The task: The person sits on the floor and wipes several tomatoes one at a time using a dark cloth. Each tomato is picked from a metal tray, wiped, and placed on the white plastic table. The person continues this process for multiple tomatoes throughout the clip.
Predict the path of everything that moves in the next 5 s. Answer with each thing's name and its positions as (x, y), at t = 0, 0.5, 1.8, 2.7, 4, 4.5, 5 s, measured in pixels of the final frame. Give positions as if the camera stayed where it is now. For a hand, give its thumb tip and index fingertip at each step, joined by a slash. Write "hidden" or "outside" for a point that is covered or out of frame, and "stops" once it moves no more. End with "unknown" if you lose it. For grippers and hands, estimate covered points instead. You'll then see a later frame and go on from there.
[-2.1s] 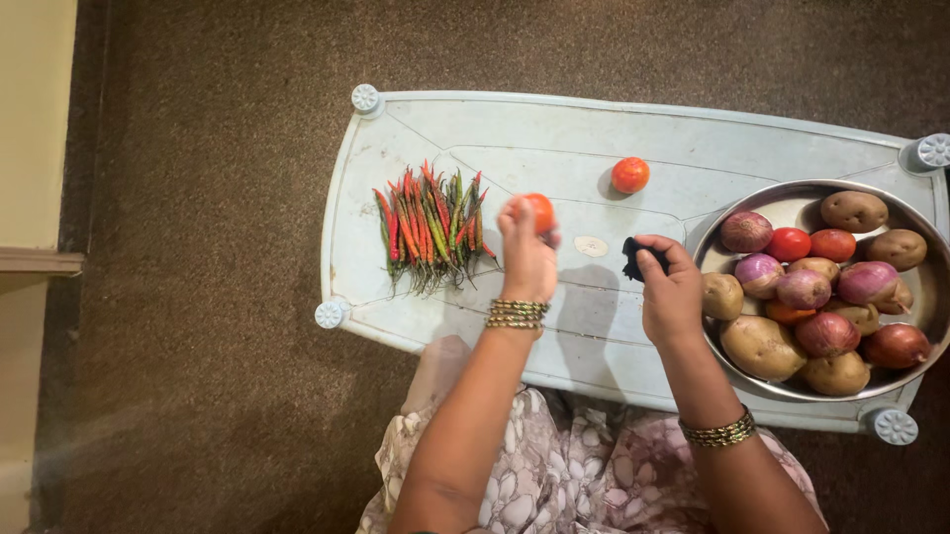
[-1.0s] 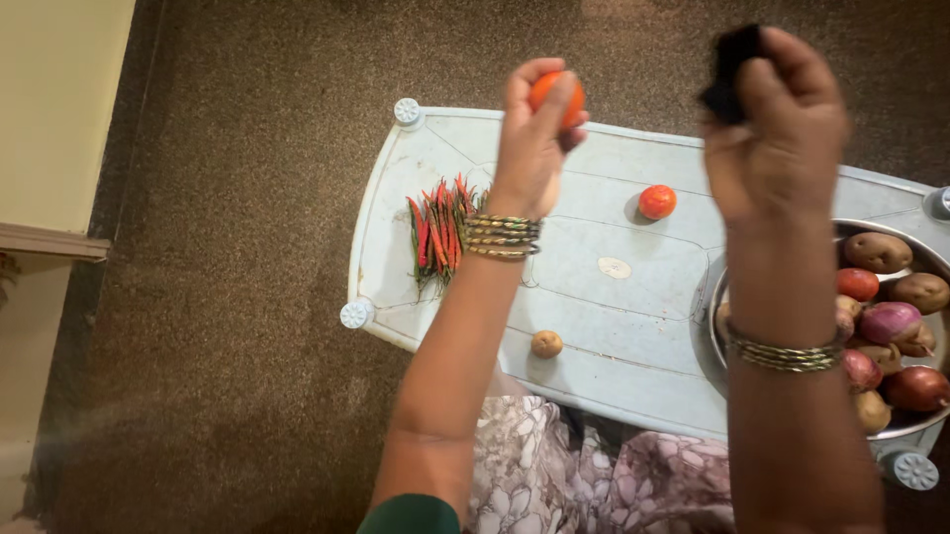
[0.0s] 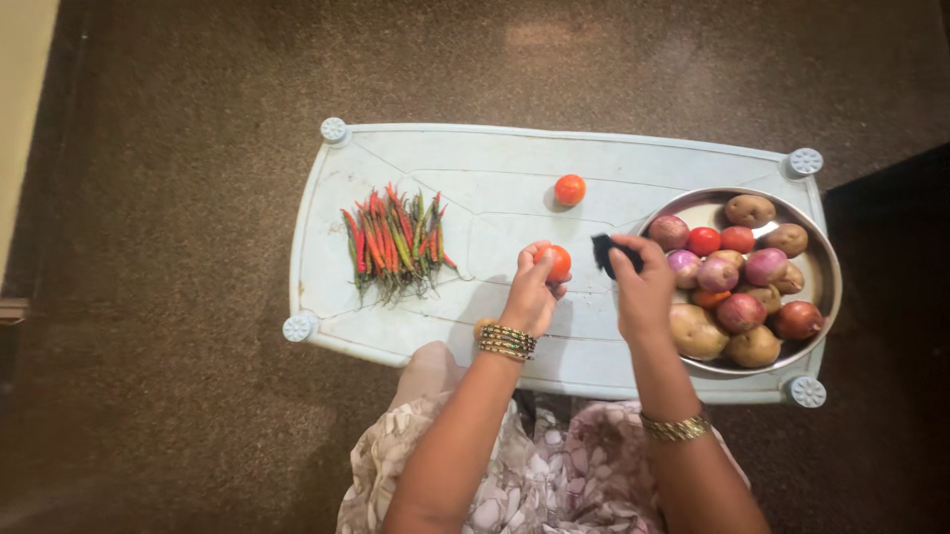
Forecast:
orange-red tomato: (552, 263) hidden (555, 264) (559, 249) (544, 238) (566, 261) (543, 241)
small dark cloth: (612, 255) (570, 242) (564, 244) (578, 236) (556, 247) (574, 241) (556, 249)
left hand: (549, 252)/(547, 245) (545, 234)/(567, 235) (551, 242)/(561, 239) (556, 237)/(563, 234) (527, 225)/(546, 222) (549, 235)/(567, 235) (523, 227)/(550, 231)
right hand: (612, 255)/(615, 242) (564, 262)/(561, 251) (576, 248)/(570, 237) (582, 246)/(573, 231) (550, 273)/(550, 263) (588, 241)/(585, 237) (559, 262)/(562, 250)

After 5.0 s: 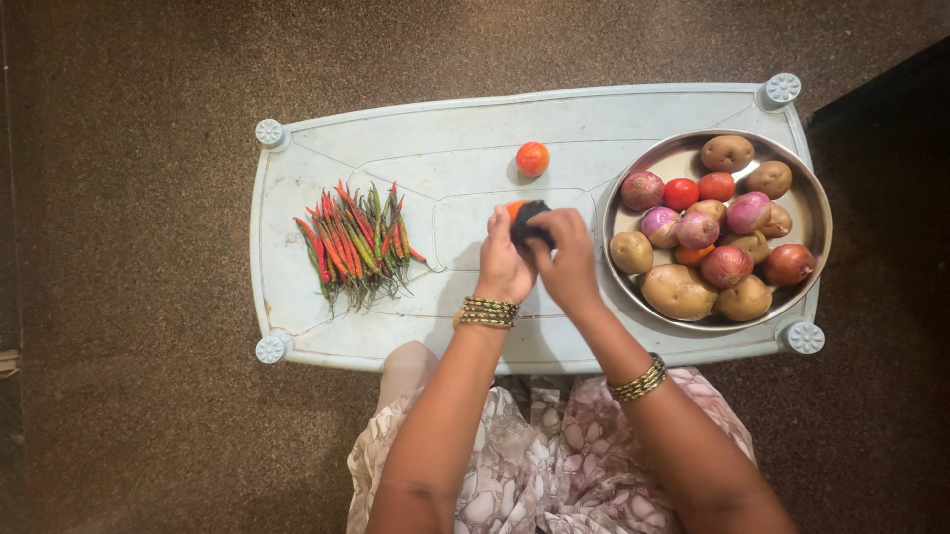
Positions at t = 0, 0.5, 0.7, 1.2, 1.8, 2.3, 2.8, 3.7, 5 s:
orange-red tomato: (518, 217) (534, 235) (528, 234) (547, 236) (548, 234) (521, 214) (547, 235) stops
small dark cloth: (531, 224) (545, 215) (571, 225) (561, 221) (563, 215) (527, 237) (558, 216) stops
left hand: (495, 205)/(524, 204) (525, 218)/(531, 212) (521, 224)/(522, 215) (547, 226)/(544, 214) (545, 227)/(548, 208) (490, 200)/(514, 196) (551, 226)/(544, 211) (546, 226)/(549, 215) (538, 212)/(539, 214)
right hand: (537, 238)/(538, 225) (554, 225)/(550, 214) (574, 218)/(564, 213) (568, 218)/(558, 210) (566, 217)/(562, 205) (531, 246)/(519, 234) (565, 215)/(555, 209) stops

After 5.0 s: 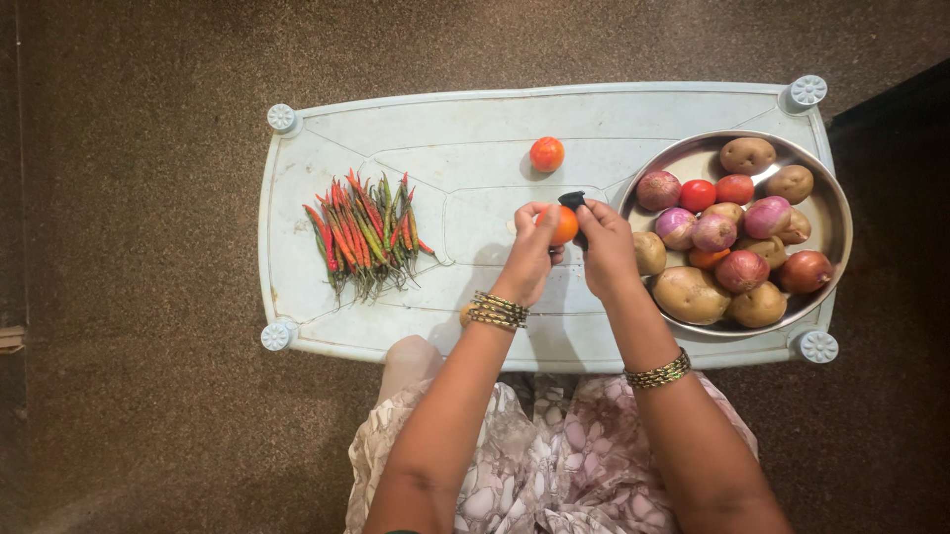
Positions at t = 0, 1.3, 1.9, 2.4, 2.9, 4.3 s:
orange-red tomato: (558, 224) (352, 153) (89, 124) (408, 169) (559, 229) (541, 212)
small dark cloth: (574, 209) (566, 179) (276, 35) (558, 221) (601, 219) (545, 242)
left hand: (550, 207)/(550, 209) (323, 144)/(334, 141) (41, 133)/(53, 114) (382, 163)/(393, 160) (551, 221)/(554, 207) (520, 197)/(541, 204)
right hand: (582, 208)/(570, 204) (565, 174)/(570, 162) (269, 46)/(254, 24) (553, 220)/(553, 204) (601, 225)/(601, 207) (561, 242)/(551, 236)

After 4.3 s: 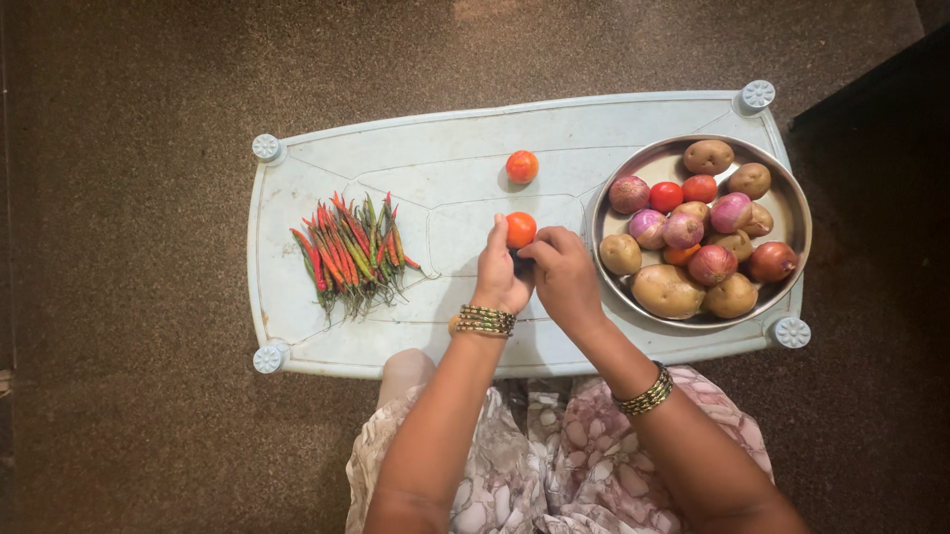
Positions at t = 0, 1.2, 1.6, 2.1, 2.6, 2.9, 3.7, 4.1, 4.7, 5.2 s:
orange-red tomato: (518, 230) (516, 226) (538, 238) (517, 224) (548, 246) (531, 234) (542, 240) (515, 225) (537, 236) (522, 226)
small dark cloth: (521, 260) (526, 252) (555, 231) (531, 244) (563, 226) (549, 226) (558, 230) (531, 247) (559, 227) (533, 249)
left hand: (496, 217)/(518, 222) (500, 214)/(512, 208) (549, 232)/(547, 223) (497, 215)/(511, 205) (543, 239)/(549, 224) (523, 223)/(526, 211) (548, 239)/(530, 220) (512, 216)/(508, 210) (528, 223)/(530, 218) (504, 215)/(522, 210)
right hand: (537, 258)/(527, 254) (536, 251)/(525, 239) (559, 229)/(551, 220) (548, 249)/(542, 235) (562, 223)/(558, 217) (560, 231)/(555, 217) (563, 223)/(553, 219) (539, 253)/(535, 239) (559, 224)/(554, 215) (538, 251)/(531, 236)

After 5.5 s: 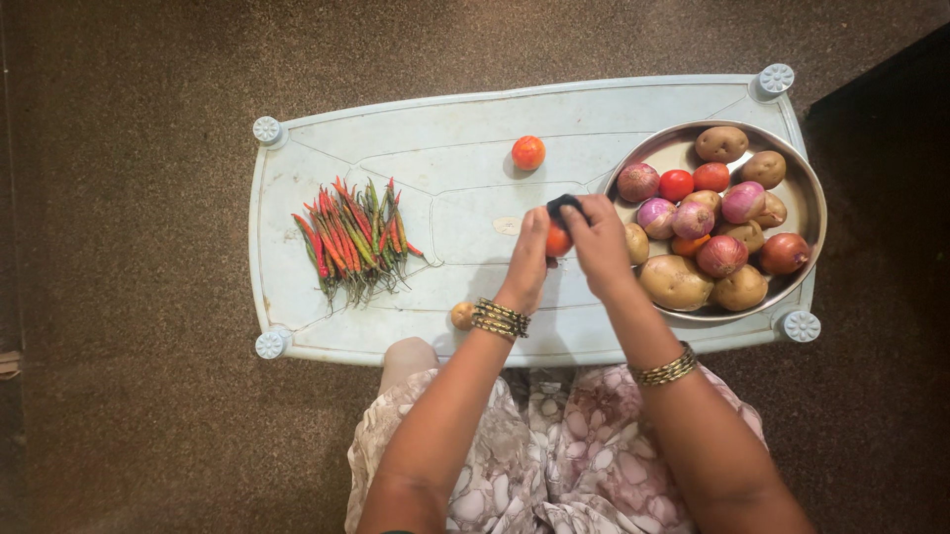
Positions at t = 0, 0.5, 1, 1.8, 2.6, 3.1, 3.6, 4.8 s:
orange-red tomato: (554, 237) (538, 223) (532, 220) (528, 211) (546, 226) (529, 213) (555, 236) (553, 230)
small dark cloth: (564, 209) (555, 215) (559, 228) (543, 230) (568, 214) (532, 242) (559, 213) (573, 210)
left hand: (537, 211)/(557, 212) (531, 210)/(539, 200) (519, 214)/(525, 202) (508, 201)/(521, 194) (540, 216)/(543, 204) (503, 199)/(525, 195) (544, 215)/(554, 210) (544, 221)/(552, 211)
right hand: (564, 210)/(561, 206) (563, 217)/(565, 206) (566, 238)/(558, 216) (546, 226)/(545, 219) (570, 205)/(563, 199) (540, 246)/(527, 228) (561, 214)/(558, 204) (568, 205)/(565, 198)

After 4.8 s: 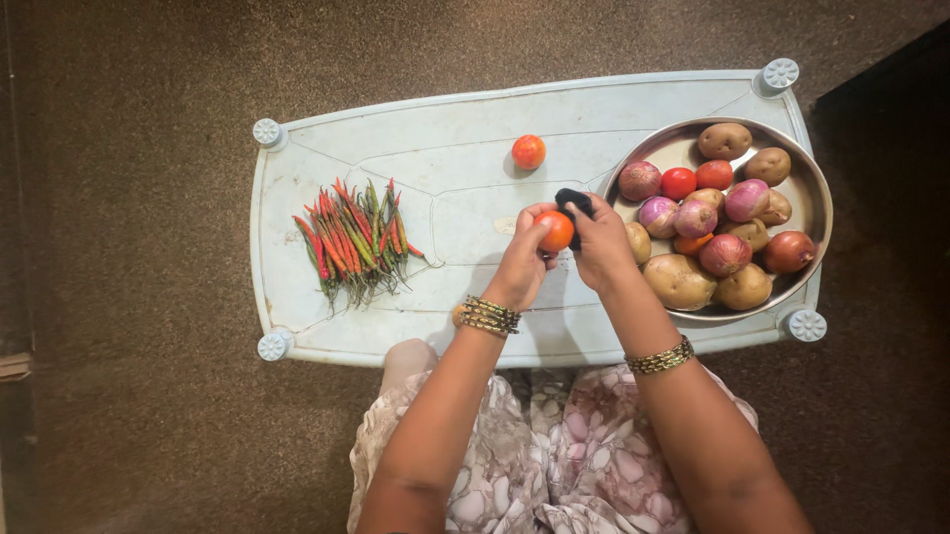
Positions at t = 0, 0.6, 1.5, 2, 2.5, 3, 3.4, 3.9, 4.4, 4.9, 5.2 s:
orange-red tomato: (554, 230) (525, 211) (531, 220) (525, 214) (550, 230) (532, 220) (543, 219) (528, 211) (550, 225) (521, 215) (545, 248)
small dark cloth: (574, 209) (529, 242) (553, 215) (553, 220) (582, 210) (545, 211) (569, 215) (534, 232) (565, 218) (542, 226) (557, 229)
left hand: (545, 221)/(553, 210) (492, 195)/(523, 194) (515, 205)/(523, 204) (509, 205)/(518, 197) (544, 222)/(542, 208) (524, 207)/(533, 201) (536, 211)/(531, 199) (516, 203)/(523, 193) (547, 214)/(539, 208) (513, 206)/(516, 201) (543, 242)/(539, 229)
right hand: (569, 204)/(566, 197) (538, 244)/(524, 226) (550, 215)/(557, 207) (552, 218)/(552, 208) (580, 201)/(576, 193) (553, 218)/(543, 198) (568, 207)/(570, 195) (535, 236)/(530, 227) (574, 206)/(568, 202) (543, 230)/(542, 220) (564, 228)/(562, 217)

